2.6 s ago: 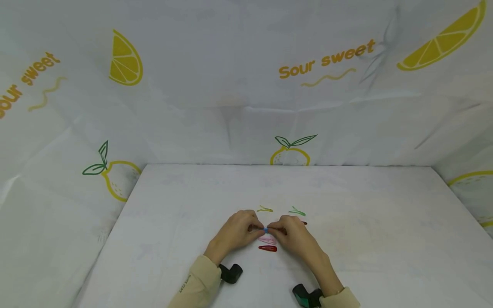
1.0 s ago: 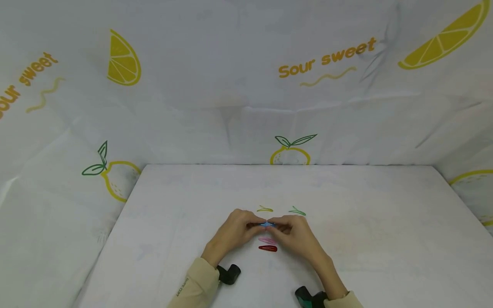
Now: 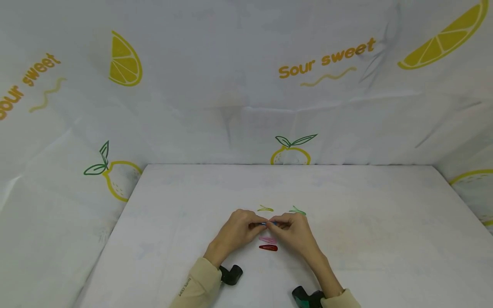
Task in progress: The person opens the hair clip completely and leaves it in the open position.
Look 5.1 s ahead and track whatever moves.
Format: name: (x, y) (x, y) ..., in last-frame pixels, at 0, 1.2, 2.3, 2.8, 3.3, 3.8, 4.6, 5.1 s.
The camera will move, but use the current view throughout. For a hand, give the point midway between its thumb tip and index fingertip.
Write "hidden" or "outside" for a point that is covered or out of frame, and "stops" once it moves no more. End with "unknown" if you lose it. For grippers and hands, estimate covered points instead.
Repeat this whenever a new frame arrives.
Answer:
left hand: (274, 226) (273, 224) (269, 222) (269, 223) (268, 222) (269, 222) (267, 227) (268, 238)
right hand: (272, 226) (274, 224) (278, 223) (278, 225) (277, 222) (277, 222) (278, 228) (275, 240)

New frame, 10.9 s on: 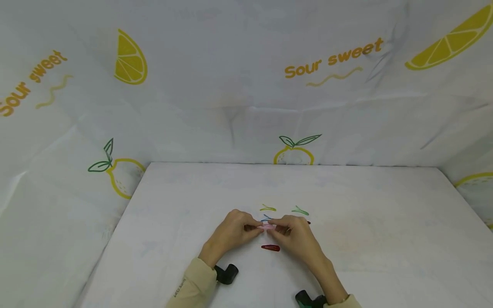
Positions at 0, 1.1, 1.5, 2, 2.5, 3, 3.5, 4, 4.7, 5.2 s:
pink hair clip: (267, 227) (255, 216) (249, 209) (247, 206) stops
left hand: (269, 230) (254, 218) (250, 214) (247, 210) (246, 210) (244, 211) (246, 213) (263, 234) (271, 249) (274, 250)
right hand: (274, 229) (264, 218) (259, 212) (257, 209) (256, 209) (256, 210) (255, 212) (263, 229) (276, 250) (276, 250)

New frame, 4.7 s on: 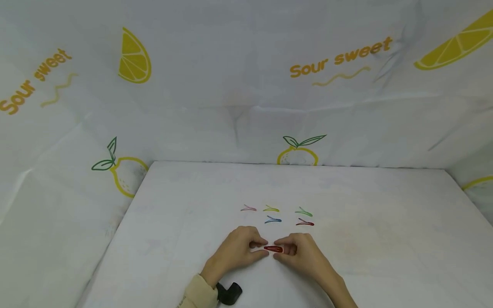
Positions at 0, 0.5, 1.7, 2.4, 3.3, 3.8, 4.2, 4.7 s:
red hair clip: (273, 248) (273, 248) (270, 241) (266, 236) (265, 234) (264, 234) (263, 234) (260, 230)
left hand: (274, 250) (276, 251) (276, 245) (272, 239) (271, 237) (271, 236) (270, 237) (263, 233)
right hand: (279, 252) (279, 252) (274, 245) (270, 238) (269, 236) stops

